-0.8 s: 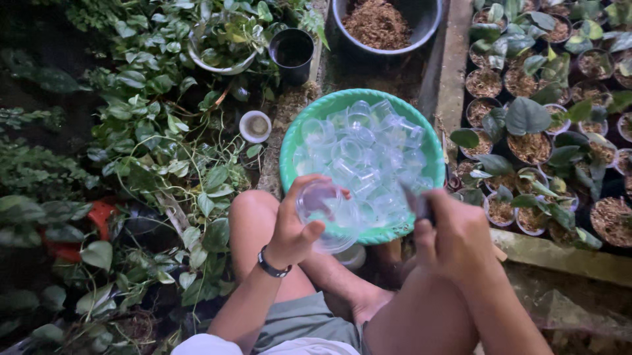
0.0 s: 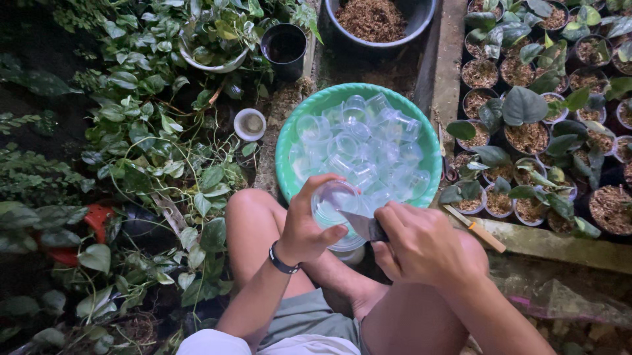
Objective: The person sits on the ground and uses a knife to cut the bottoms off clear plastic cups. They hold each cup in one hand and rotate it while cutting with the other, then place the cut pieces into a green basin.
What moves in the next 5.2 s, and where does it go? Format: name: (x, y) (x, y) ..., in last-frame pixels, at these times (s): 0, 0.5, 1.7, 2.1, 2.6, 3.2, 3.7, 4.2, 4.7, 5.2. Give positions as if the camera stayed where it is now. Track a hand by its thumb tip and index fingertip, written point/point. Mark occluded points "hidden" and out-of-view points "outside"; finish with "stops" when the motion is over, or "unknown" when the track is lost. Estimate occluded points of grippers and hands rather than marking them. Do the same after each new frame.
stack of clear plastic cups: (340, 214) (335, 216) (354, 213) (354, 204) (348, 202) (352, 206) (327, 210) (343, 208) (349, 210) (324, 210)
dark pointed knife: (371, 229) (372, 227) (383, 212) (384, 215) (388, 212) (378, 221) (412, 190) (369, 224) (376, 225) (393, 212)
left hand: (349, 230)/(341, 177) (337, 228)/(338, 179) (345, 218)/(345, 174) (336, 207)/(347, 162) (361, 212)/(342, 161) (360, 217)/(351, 168) (309, 208)/(322, 168) (349, 217)/(340, 169) (358, 222)/(346, 173) (317, 225)/(321, 171)
right hand: (375, 245)/(382, 218) (376, 242)/(383, 217) (390, 228)/(378, 182) (389, 232)/(378, 180) (395, 229)/(388, 204) (383, 237)/(387, 219) (412, 205)/(418, 196) (375, 241)/(379, 216) (382, 242)/(389, 215) (397, 222)/(402, 202)

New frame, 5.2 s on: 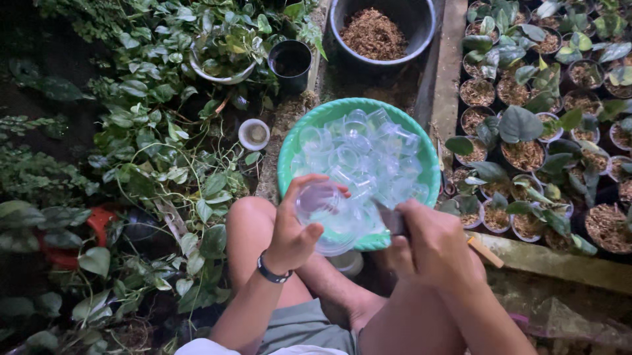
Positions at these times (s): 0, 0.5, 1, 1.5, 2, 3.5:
stack of clear plastic cups: (327, 215) (345, 217) (347, 224) (350, 226) (352, 229) (340, 199)
dark pointed knife: (393, 220) (373, 233) (376, 233) (376, 234) (376, 237) (411, 205)
left hand: (320, 229)/(325, 179) (353, 232)/(346, 178) (353, 231)/(348, 186) (356, 237)/(354, 188) (360, 240)/(356, 192) (364, 219)/(336, 165)
right hand: (397, 230)/(402, 210) (373, 246)/(383, 227) (380, 249)/(391, 224) (374, 246)/(389, 225) (375, 251)/(390, 229) (410, 218)/(409, 198)

